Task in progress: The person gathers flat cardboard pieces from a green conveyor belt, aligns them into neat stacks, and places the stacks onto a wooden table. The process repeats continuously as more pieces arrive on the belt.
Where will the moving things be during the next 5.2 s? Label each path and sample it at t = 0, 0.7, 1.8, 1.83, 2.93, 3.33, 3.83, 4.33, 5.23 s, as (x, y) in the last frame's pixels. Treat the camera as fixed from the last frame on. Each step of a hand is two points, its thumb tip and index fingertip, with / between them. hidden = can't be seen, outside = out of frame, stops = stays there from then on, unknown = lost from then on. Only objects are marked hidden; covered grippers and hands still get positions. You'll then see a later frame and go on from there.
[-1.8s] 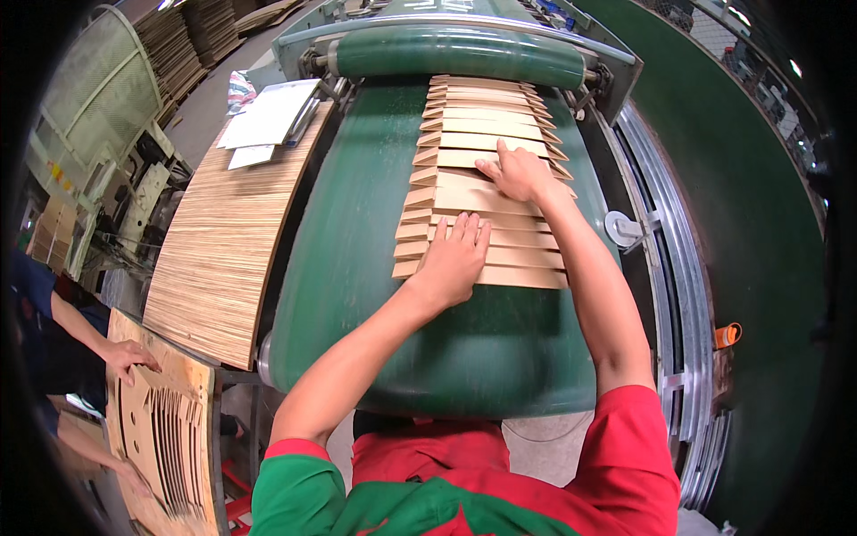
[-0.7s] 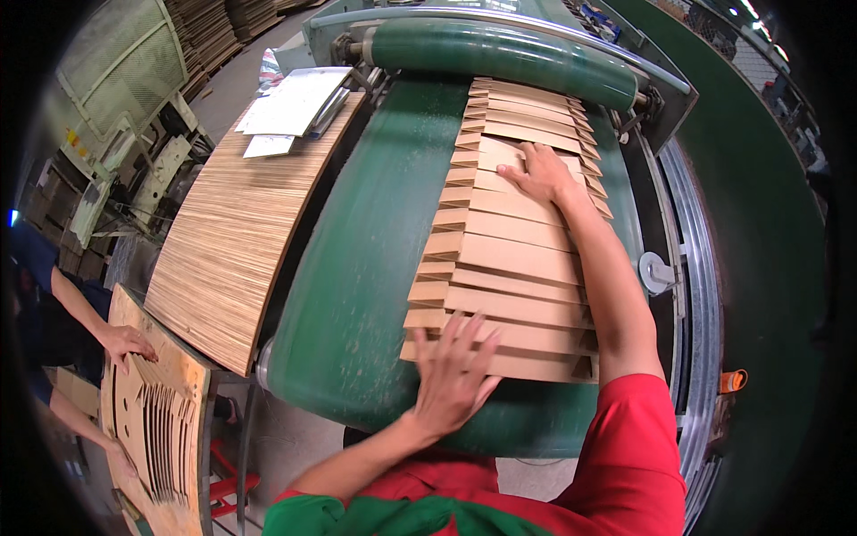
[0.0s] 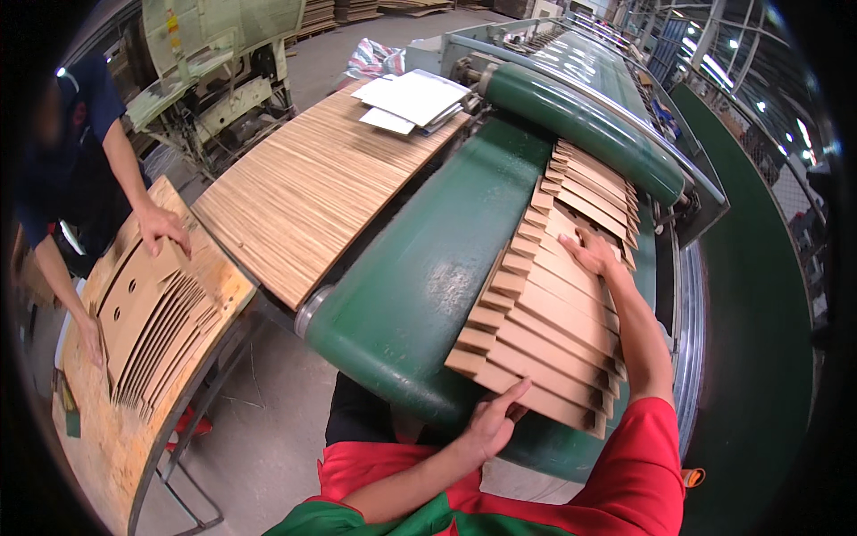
stack of folded brown cardboard pieces: (546, 322) (524, 388) (566, 334) (567, 334) (549, 352) (534, 350) (534, 340) (183, 168) (84, 279)
left hand: (520, 383)/(520, 377) (479, 519)/(436, 400) (518, 443)/(607, 337) (520, 436)/(608, 333) (522, 341)/(563, 287) (497, 343)/(531, 287) (515, 341)/(542, 266) (108, 435)/(74, 399) (60, 332)/(49, 322)
right hand: (559, 238)/(578, 230) (529, 315)/(545, 299) (581, 286)/(579, 253) (583, 293)/(582, 255) (572, 367)/(603, 310) (535, 354)/(567, 320) (536, 345)/(570, 286) (238, 53)/(268, 52) (88, 290)/(136, 298)

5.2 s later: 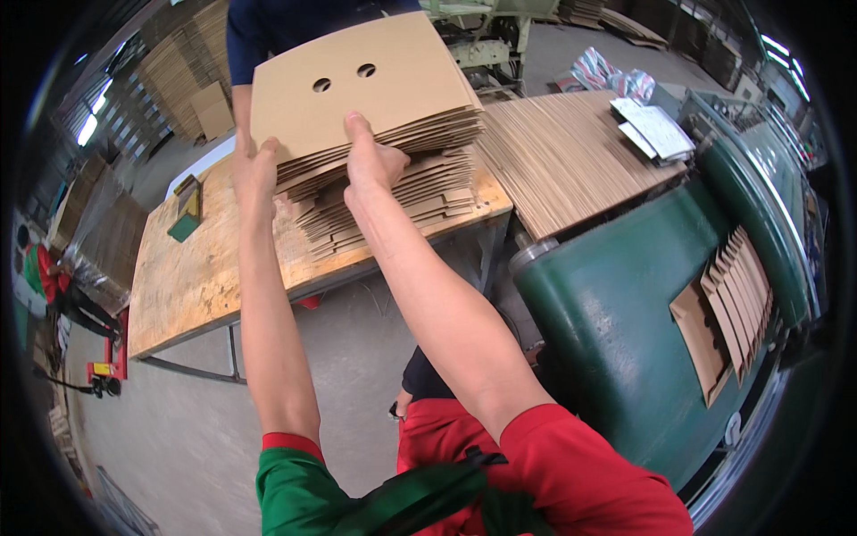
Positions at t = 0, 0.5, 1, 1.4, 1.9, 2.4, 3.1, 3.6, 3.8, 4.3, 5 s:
stack of folded brown cardboard pieces: (364, 100) (356, 95) (334, 126) (338, 127) (299, 102) stops
stack of folded brown cardboard pieces: (723, 311) (723, 311) (723, 311) (697, 327) (697, 332) (719, 323) (710, 326) (715, 318) (721, 312) (723, 315) (695, 330)
left hand: (273, 132)/(254, 121) (341, 85)/(301, 65) (324, 107)/(285, 95) (325, 78)/(296, 69) (565, 318)/(573, 297) (569, 332)/(576, 309) (551, 342)/(557, 322) (585, 339)/(592, 332) (635, 329)/(645, 325) (733, 283)/(739, 277) (725, 288)/(725, 287)
right hand: (350, 114)/(385, 152) (340, 107)/(364, 153) (464, 271)/(473, 254) (672, 378)/(702, 353) (695, 357)/(711, 344) (716, 346)/(722, 340) (706, 357)/(732, 316) (712, 344)/(723, 325) (720, 342)/(732, 316) (731, 333)/(740, 316) (713, 345)/(732, 318)

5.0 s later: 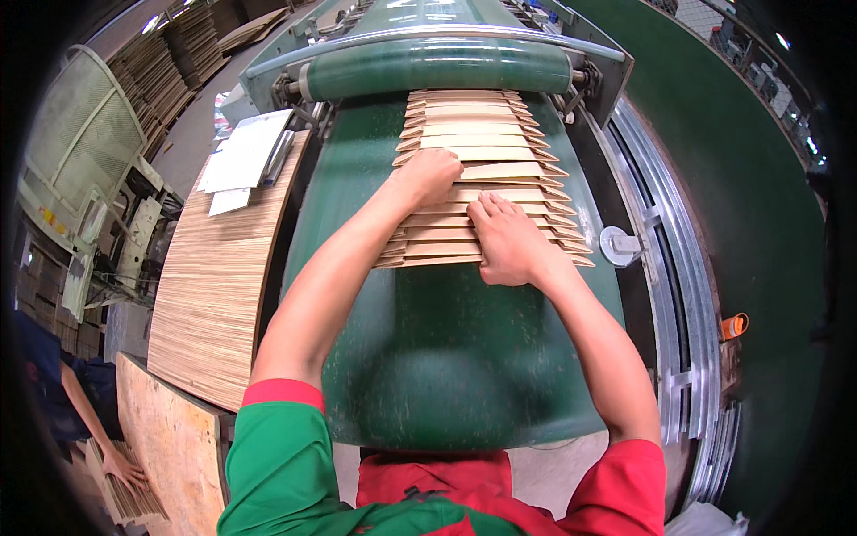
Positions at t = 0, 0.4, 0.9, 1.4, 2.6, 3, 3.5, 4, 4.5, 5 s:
stack of folded brown cardboard pieces: (479, 217) (485, 221) (485, 236) (482, 341) (438, 307) (442, 307) (134, 452) (156, 467) (164, 470) hidden
left hand: (444, 181)/(445, 178) (456, 175)/(459, 142) (446, 198)/(460, 178) (402, 255)/(425, 232) (344, 214)/(364, 118) (393, 341)/(339, 244) outside/(141, 533) (162, 475)/(157, 465) (152, 464)/(142, 461) (335, 398)/(321, 380)
right hand: (487, 256)/(478, 205) (482, 274)/(476, 213) (486, 293)/(477, 238) (515, 399)/(496, 341) (480, 321)/(476, 237) (481, 322)/(470, 241) (173, 421)/(145, 435) (202, 487)/(190, 484) (414, 276)/(394, 237) (532, 365)/(550, 338)

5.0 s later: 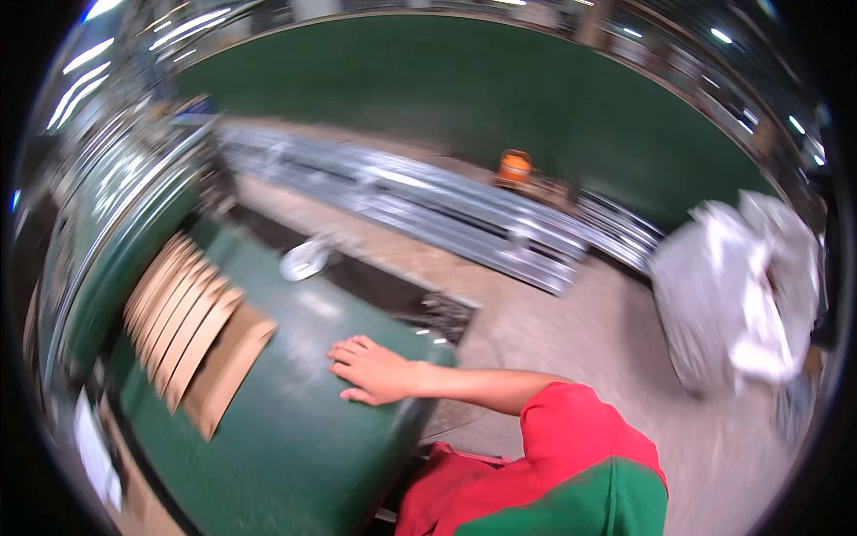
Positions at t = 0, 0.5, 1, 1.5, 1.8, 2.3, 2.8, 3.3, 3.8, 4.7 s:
stack of folded brown cardboard pieces: (194, 335) (194, 335) (194, 335) (194, 335) (194, 335) (194, 335) (194, 335) (234, 351) (242, 360) (245, 364)
left hand: outside (227, 403)/(222, 397) (239, 405)/(235, 404) (256, 416)/(247, 409) (285, 436)/(286, 431) (270, 433)/(270, 430) (242, 436)/(244, 433) (248, 445)/(250, 442) (253, 458)/(256, 452) (286, 465)/(275, 463)
right hand: (345, 401)/(332, 371) (382, 400)/(377, 374) (391, 403)/(384, 375) (404, 405)/(393, 380) (437, 409)/(432, 385) (340, 395)/(326, 382) (292, 403)/(276, 392) (295, 408)/(280, 397) (305, 410)/(290, 399) (318, 436)/(283, 421)

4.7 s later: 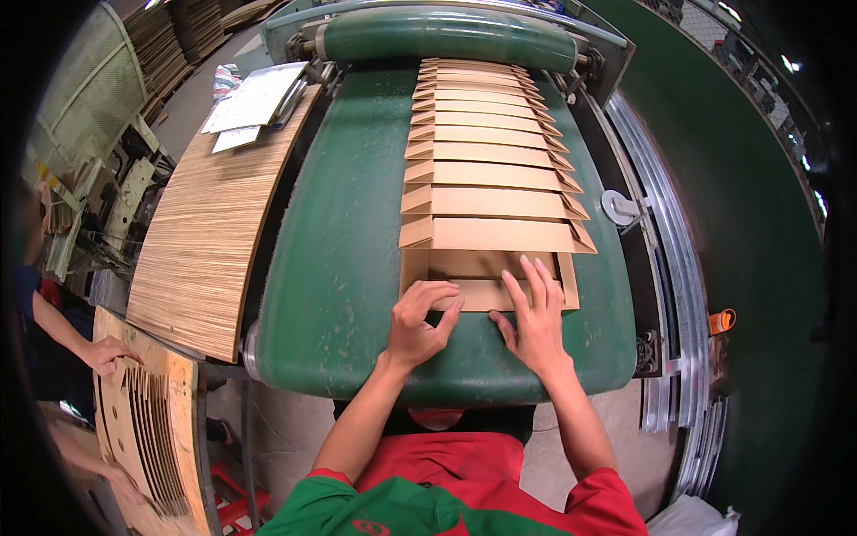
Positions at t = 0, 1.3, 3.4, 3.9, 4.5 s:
left hand: (456, 303)/(454, 292) (433, 321)/(434, 305) (480, 183)/(483, 136) (477, 201)/(485, 150) (452, 134)/(462, 131)
right hand: (498, 315)/(504, 277) (504, 270)/(501, 241) (499, 293)/(498, 255) (517, 241)/(506, 162) (522, 254)/(508, 179)

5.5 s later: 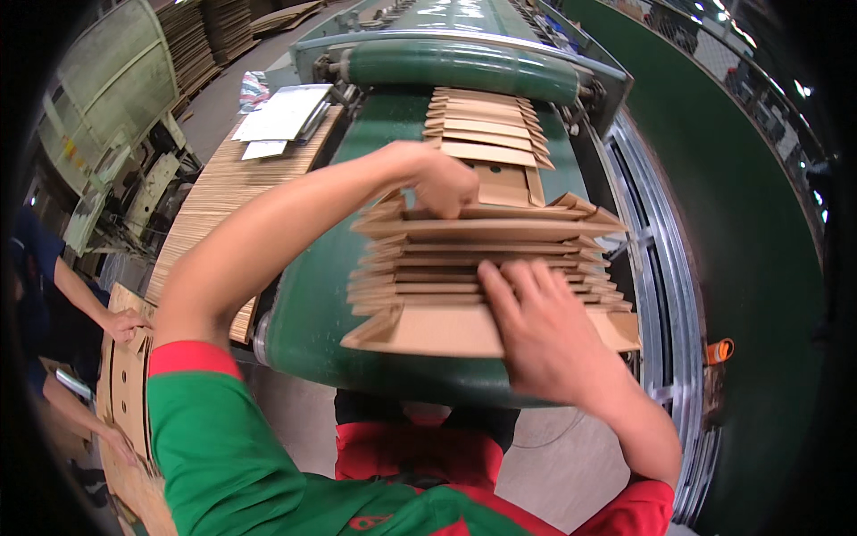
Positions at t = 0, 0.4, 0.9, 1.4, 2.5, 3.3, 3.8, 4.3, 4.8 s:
stack of folded brown cardboard pieces: (485, 275) (480, 249) (478, 255) (467, 329) (441, 359) (481, 329) (473, 339) (253, 377) hidden
left hand: (440, 214)/(455, 217) (463, 189)/(458, 184) (491, 212)/(459, 211) (470, 299)/(456, 250) (474, 335)/(463, 274) (481, 286)/(508, 282) (476, 311)/(506, 303) (225, 463)/(186, 331) unknown
right hand: (504, 341)/(496, 273) (478, 292)/(484, 166) (493, 330)/(485, 244) (498, 412)/(485, 382) (415, 446)/(391, 409) (463, 409)/(449, 294) (473, 387)/(461, 297) (394, 365)/(288, 188) unknown

